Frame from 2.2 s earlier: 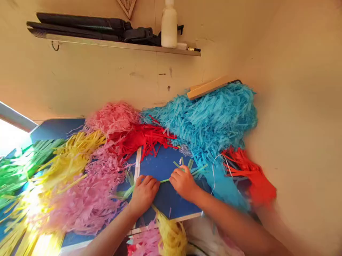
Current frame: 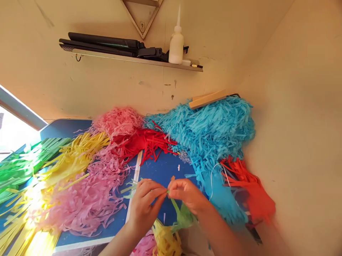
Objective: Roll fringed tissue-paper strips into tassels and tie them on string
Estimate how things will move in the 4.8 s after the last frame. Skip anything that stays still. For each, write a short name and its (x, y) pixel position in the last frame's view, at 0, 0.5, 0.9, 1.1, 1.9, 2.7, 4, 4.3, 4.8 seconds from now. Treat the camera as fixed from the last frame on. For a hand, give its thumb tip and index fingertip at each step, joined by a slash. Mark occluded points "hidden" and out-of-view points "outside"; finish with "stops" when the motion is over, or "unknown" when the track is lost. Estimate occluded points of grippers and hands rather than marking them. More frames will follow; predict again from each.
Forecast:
light green fringed tissue strip: (172, 199) (169, 207) (142, 203) (145, 211) (151, 200) (157, 206) (157, 206) (166, 202) (165, 203)
left hand: (164, 193)/(168, 194) (166, 196)/(169, 194) (137, 176)/(136, 180) (154, 184)/(155, 186) (166, 196)/(170, 198) (163, 199)/(165, 199) (169, 198)/(172, 200) (169, 198)/(172, 200) (171, 196)/(173, 199)
right hand: (167, 192)/(168, 199) (166, 189)/(167, 191) (181, 160)/(181, 156) (181, 165)/(181, 163) (172, 194)/(172, 191) (173, 199)/(171, 194) (177, 197)/(173, 200) stops

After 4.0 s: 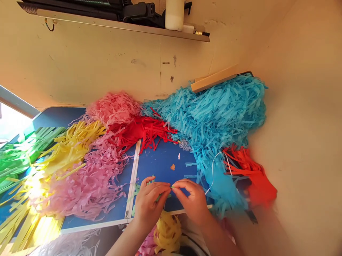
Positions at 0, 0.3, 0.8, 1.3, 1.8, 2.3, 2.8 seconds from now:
light green fringed tissue strip: (155, 196) (164, 191) (163, 192) (161, 200) (165, 201) (161, 204) (159, 205)
left hand: (167, 188)/(171, 190) (167, 188)/(171, 190) (170, 186)/(172, 189) (161, 190)/(159, 188) (171, 195)/(164, 196) (165, 187)/(163, 183) (160, 183)/(158, 179)
right hand: (175, 186)/(172, 189) (176, 186)/(172, 188) (176, 185)/(171, 187) (233, 165)/(227, 165) (235, 160)/(233, 163) (229, 154)/(222, 151) (231, 144)/(234, 135)

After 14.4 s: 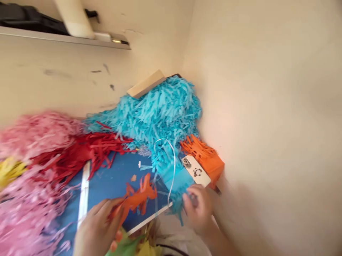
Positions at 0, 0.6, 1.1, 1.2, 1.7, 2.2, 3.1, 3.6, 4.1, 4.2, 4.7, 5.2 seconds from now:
orange fringed tissue strip: hidden (34, 228) (78, 212) (69, 218) (120, 205) (116, 203) (119, 199) (122, 196) (120, 196) (120, 193) (121, 196) (121, 192)
right hand: (187, 198)/(186, 193) (86, 190)/(68, 196) (74, 247)/(50, 245) unknown

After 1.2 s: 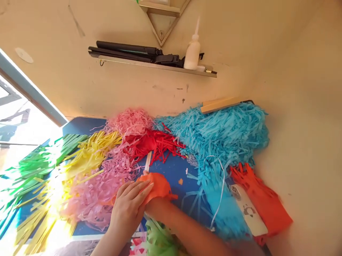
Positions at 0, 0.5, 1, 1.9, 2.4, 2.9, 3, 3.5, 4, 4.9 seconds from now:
orange fringed tissue strip: (156, 186) (174, 196) (170, 192) (171, 190) (174, 189) (173, 188) stops
left hand: (146, 195)/(154, 185) (168, 203)/(175, 198) (159, 201)/(164, 200) (163, 186)/(161, 193) (167, 195)/(168, 195) (164, 191)/(166, 192) (165, 191)/(166, 191) (166, 185)/(162, 192) (166, 188)/(170, 189) (163, 187)/(164, 190)

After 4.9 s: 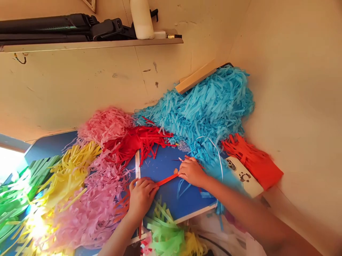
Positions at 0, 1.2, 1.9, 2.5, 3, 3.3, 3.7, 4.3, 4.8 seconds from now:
orange fringed tissue strip: (167, 180) (166, 181) (166, 179) (165, 180) (166, 181) (168, 179) (164, 178) (177, 215) (171, 223)
left hand: (156, 185)/(158, 187) (164, 184)/(165, 183) (158, 184)/(161, 185) (156, 181)/(156, 185) (158, 182)/(160, 183) (161, 185)/(167, 182) (161, 180)/(166, 179) (160, 198)/(165, 197) (167, 204)/(173, 198)
right hand: (178, 175)/(180, 177) (170, 179)/(171, 182) (174, 175)/(175, 177) (177, 173)/(178, 175) (177, 172)/(178, 175) (174, 174)/(173, 176) (167, 176)/(167, 178) (165, 201)/(170, 205) (168, 200)/(167, 198)

